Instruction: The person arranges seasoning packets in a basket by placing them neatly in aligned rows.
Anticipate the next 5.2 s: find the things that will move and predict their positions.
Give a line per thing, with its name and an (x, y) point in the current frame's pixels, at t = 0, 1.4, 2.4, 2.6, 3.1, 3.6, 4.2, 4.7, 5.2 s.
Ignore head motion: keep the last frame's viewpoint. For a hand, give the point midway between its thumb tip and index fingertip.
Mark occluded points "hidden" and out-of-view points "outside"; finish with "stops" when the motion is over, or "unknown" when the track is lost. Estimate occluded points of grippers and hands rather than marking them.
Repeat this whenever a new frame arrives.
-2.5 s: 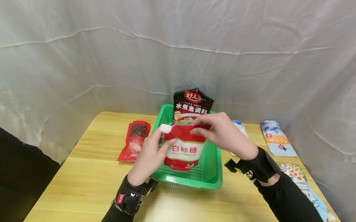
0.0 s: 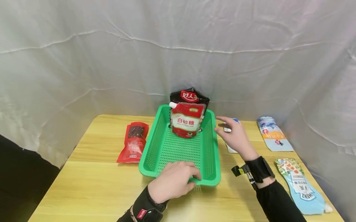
red dried chili packet: (133, 143) (133, 143) (136, 142) (137, 142) (133, 141) (128, 133) (132, 126) (149, 130) (165, 135)
left hand: (199, 184) (154, 121) (134, 138) (134, 138) (129, 135) (123, 127) (125, 120) (143, 123) (158, 127)
right hand: (216, 122) (216, 137) (216, 137) (216, 137) (216, 137) (216, 137) (215, 137) (216, 136) (218, 133)

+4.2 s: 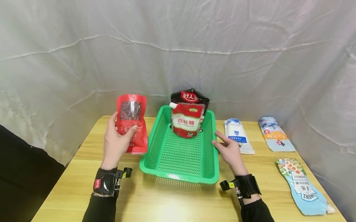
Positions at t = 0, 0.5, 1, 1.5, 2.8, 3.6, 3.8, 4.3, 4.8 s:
red dried chili packet: (132, 125) (148, 128) (163, 133) (181, 140) (197, 148) (199, 135) (197, 136) (191, 137) (191, 143)
left hand: (127, 119) (143, 122) (158, 126) (177, 132) (193, 143) (185, 139) (184, 138) (178, 136) (178, 140)
right hand: (215, 136) (216, 136) (217, 133) (215, 133) (217, 130) (226, 127) (223, 128) (223, 127) (215, 136)

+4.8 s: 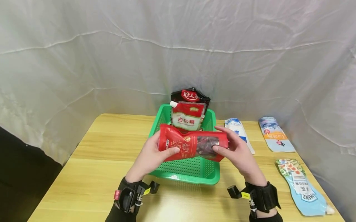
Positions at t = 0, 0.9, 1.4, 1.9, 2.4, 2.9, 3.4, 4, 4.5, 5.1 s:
red dried chili packet: (192, 144) (192, 132) (181, 130) (178, 130) (180, 131) (191, 143) (192, 143) (194, 151) (189, 139) (187, 125)
left hand: (179, 140) (171, 131) (181, 134) (178, 134) (178, 134) (187, 144) (186, 144) (188, 150) (181, 145) (196, 172)
right hand: (216, 136) (218, 133) (205, 138) (203, 139) (206, 137) (203, 140) (206, 137) (209, 143) (201, 124) (192, 111)

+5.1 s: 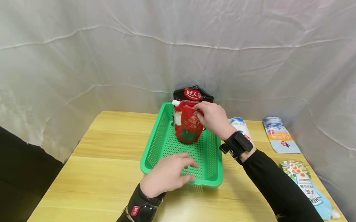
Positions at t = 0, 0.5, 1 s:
left hand: (198, 173) (199, 185) (199, 185)
right hand: (195, 111) (187, 114) (188, 115)

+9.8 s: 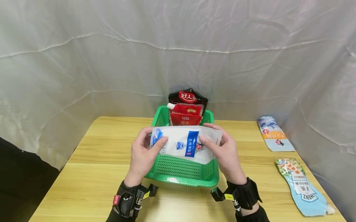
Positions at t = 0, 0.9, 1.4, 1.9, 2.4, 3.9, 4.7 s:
white and blue salt packet: (185, 144) (186, 141) (191, 142) (190, 144) (189, 139) (185, 145) (179, 156)
left hand: (165, 136) (165, 134) (174, 143) (176, 144) (173, 141) stops
right hand: (204, 131) (198, 138) (203, 139) (201, 141) (205, 133) (194, 143) (186, 152)

